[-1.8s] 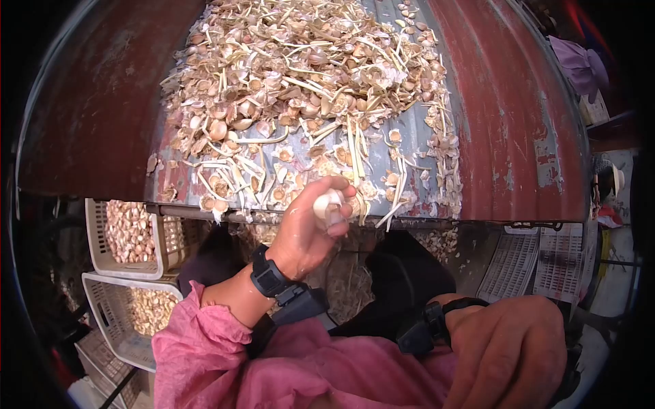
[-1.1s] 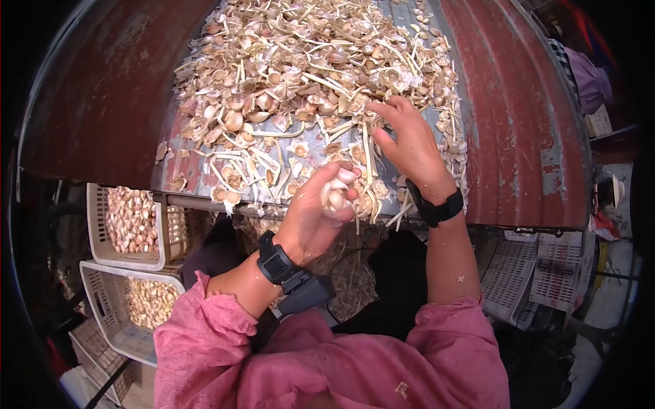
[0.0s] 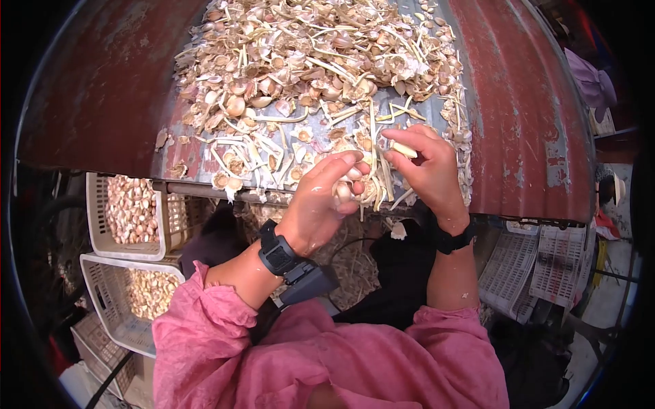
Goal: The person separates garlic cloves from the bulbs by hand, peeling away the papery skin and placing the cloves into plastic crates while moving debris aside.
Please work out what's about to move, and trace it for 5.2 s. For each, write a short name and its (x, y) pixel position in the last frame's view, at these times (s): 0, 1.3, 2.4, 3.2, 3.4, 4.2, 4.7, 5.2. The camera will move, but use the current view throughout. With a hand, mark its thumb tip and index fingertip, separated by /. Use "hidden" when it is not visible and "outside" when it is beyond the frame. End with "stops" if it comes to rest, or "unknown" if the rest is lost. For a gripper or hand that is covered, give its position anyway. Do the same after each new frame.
handful of pale garlic cloves: (348, 182) (346, 176) (143, 228) hidden hidden hidden hidden hidden
small yellowish garlic clove: hidden hidden hidden hidden hidden (389, 179) (343, 152) (194, 200)
left hand: (349, 156)/(359, 156) (346, 147)/(355, 146) (121, 210)/(131, 209) (294, 149)/(316, 147) (340, 153)/(351, 153) (378, 167)/(387, 172) (335, 142)/(353, 144) (183, 199)/(192, 192)
right hand: (390, 158)/(387, 137) outside (157, 385)/(113, 366) (456, 144)/(452, 135) (430, 140)/(423, 127) (409, 181)/(408, 173) (407, 151)/(406, 145) (414, 135)/(398, 122)

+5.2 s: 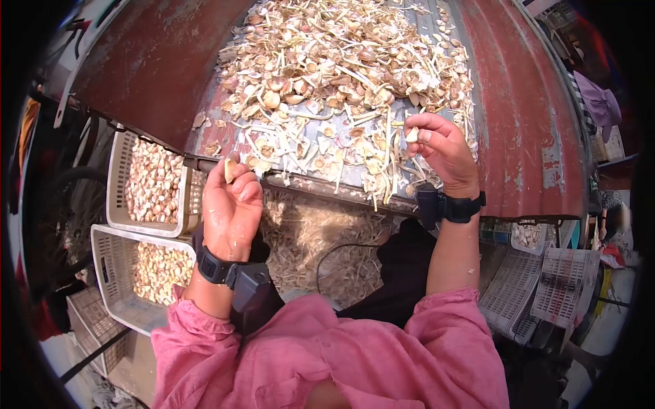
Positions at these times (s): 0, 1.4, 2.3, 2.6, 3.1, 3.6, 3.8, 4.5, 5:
garlic piece with stem: hidden (417, 109) (362, 133) (377, 115) (131, 239) hidden hidden hidden hidden
left hand: (218, 168)/(228, 162) (328, 127)/(341, 130) (346, 122)/(350, 125) (327, 117)/(338, 123) (305, 123)/(316, 126) (307, 120)/(319, 124) (311, 123)/(323, 126) (304, 125)/(316, 121) (305, 124)/(317, 125)
right hand: (422, 132)/(409, 121) (411, 109)/(409, 99) (363, 134)/(363, 131) (380, 117)/(376, 113) (139, 246)/(137, 233) (371, 100)/(373, 99) (380, 100)/(381, 101) (260, 139)/(250, 124) (349, 119)/(349, 110)

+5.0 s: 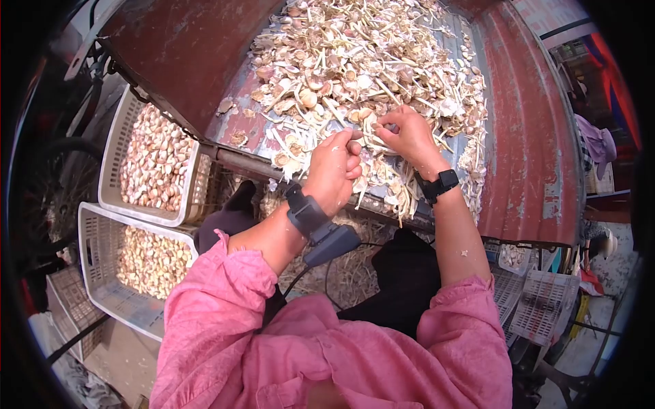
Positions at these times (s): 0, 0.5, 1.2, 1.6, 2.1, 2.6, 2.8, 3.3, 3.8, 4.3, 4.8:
partial garlic bulb: hidden hidden hidden hidden hidden hidden (416, 142) (428, 154) (410, 149) stops
left hand: (348, 131)/(358, 135) (352, 138)/(363, 141) (361, 148)/(373, 152) (367, 154)/(380, 159) (353, 136)/(359, 134) (368, 145)/(372, 140) (373, 148)/(379, 146) (396, 159)/(403, 160) (404, 150)/(410, 148) (416, 154)/(412, 144) (406, 145)/(412, 152)
right hand: (383, 132)/(384, 123) (388, 128)/(388, 121) (396, 121)/(399, 114) (428, 143)/(413, 133) (407, 178)/(406, 164) (425, 126)/(425, 113) (420, 150)/(423, 137) (429, 160)/(435, 147) (417, 162)/(416, 145) (432, 159)/(439, 139) (457, 151)/(445, 145)

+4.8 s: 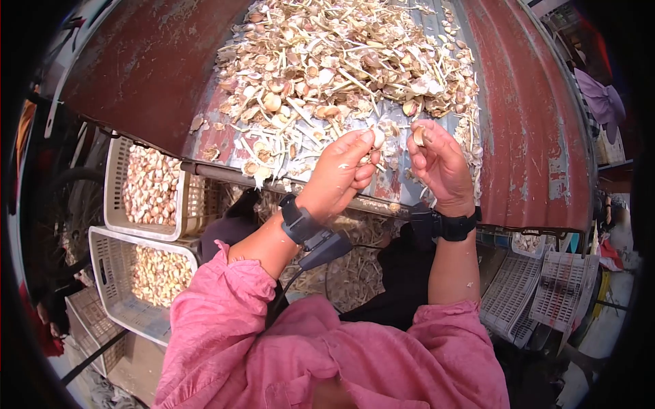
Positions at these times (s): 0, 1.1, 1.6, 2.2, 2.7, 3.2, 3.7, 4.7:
partial garlic bulb: (375, 142) (367, 154) (361, 147) (364, 151) (359, 156) (353, 179) (313, 163) (316, 175)
left hand: (368, 134)/(378, 142) (359, 147)/(371, 154) (348, 134)/(357, 138) (356, 138)/(366, 147) (353, 135)/(362, 146) (347, 149)/(367, 149) (307, 150)/(315, 144) (318, 150)/(334, 149)
right hand: (429, 132)/(415, 128) (373, 149)/(372, 140) (386, 139)/(381, 133) (370, 141)/(370, 136) (380, 137)/(376, 130) (421, 124)/(411, 119) (368, 152)/(368, 141) (379, 136)/(362, 123)

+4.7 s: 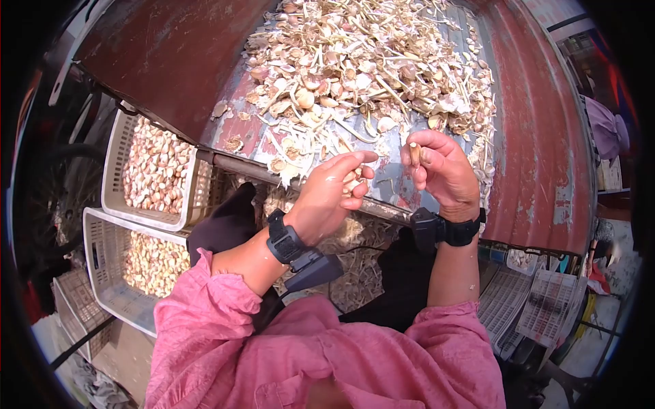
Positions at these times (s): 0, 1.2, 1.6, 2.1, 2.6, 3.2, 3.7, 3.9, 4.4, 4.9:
partial garlic bulb: (352, 181) (369, 190) (352, 185) (348, 182) (374, 197) (385, 205) (369, 188) (366, 190) (149, 190) hidden
slender tan garlic clove: (414, 154) (439, 170) hidden hidden hidden hidden hidden hidden hidden hidden
plump garlic clove: (386, 125) (386, 125) (386, 125) (399, 137) (420, 174) (452, 241) (375, 169) (371, 171) hidden hidden
garlic clove with papery skin: hidden hidden hidden hidden hidden hidden (436, 129) (457, 137) (377, 288) (296, 310)
left hand: (358, 156)/(372, 157) (372, 164)/(390, 169) (350, 155)/(366, 156) (349, 153)/(362, 154) (379, 172)/(391, 175) (389, 168)/(411, 179) (371, 156)/(384, 166) (368, 158)/(379, 168) (127, 185)/(160, 170) (285, 318)/(302, 301)
right hand: (424, 153)/(409, 137) (451, 166)/(428, 152) (405, 135)/(398, 121) (400, 150)/(393, 140) (457, 385)/(474, 379) (450, 257)/(462, 233) (434, 132)/(435, 123) (463, 139)/(454, 131) (381, 294)/(375, 270) (305, 325)/(306, 308)

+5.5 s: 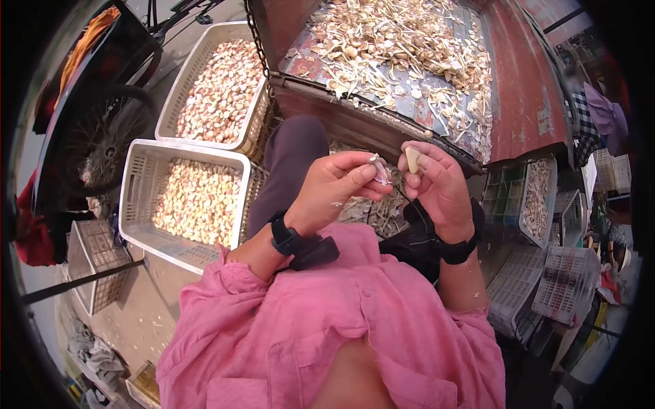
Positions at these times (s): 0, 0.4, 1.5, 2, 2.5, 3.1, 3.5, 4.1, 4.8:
garlic clove with papery skin: (412, 160) (347, 126) hidden hidden hidden hidden hidden hidden hidden
curved tan garlic clove: hidden hidden hidden hidden (436, 84) (473, 89) hidden hidden (417, 92)
cream garlic clove: hidden hidden hidden hidden hidden hidden (436, 96) (453, 81) (426, 72)
left hand: (371, 170)/(382, 163) (338, 154)/(342, 143) (227, 107)/(237, 101) (395, 66)/(401, 69) (421, 80)/(427, 87) (465, 73)/(479, 94) (474, 71)/(488, 96) (470, 70)/(486, 89) (418, 82)/(425, 86)
right hand: (418, 159)/(403, 149) (364, 129)/(349, 109) (378, 177)/(374, 171) (450, 73)/(450, 70) (440, 85)/(438, 79) (441, 78)/(439, 70) (439, 100)/(439, 94) (457, 76)/(448, 74) (427, 72)/(427, 69)

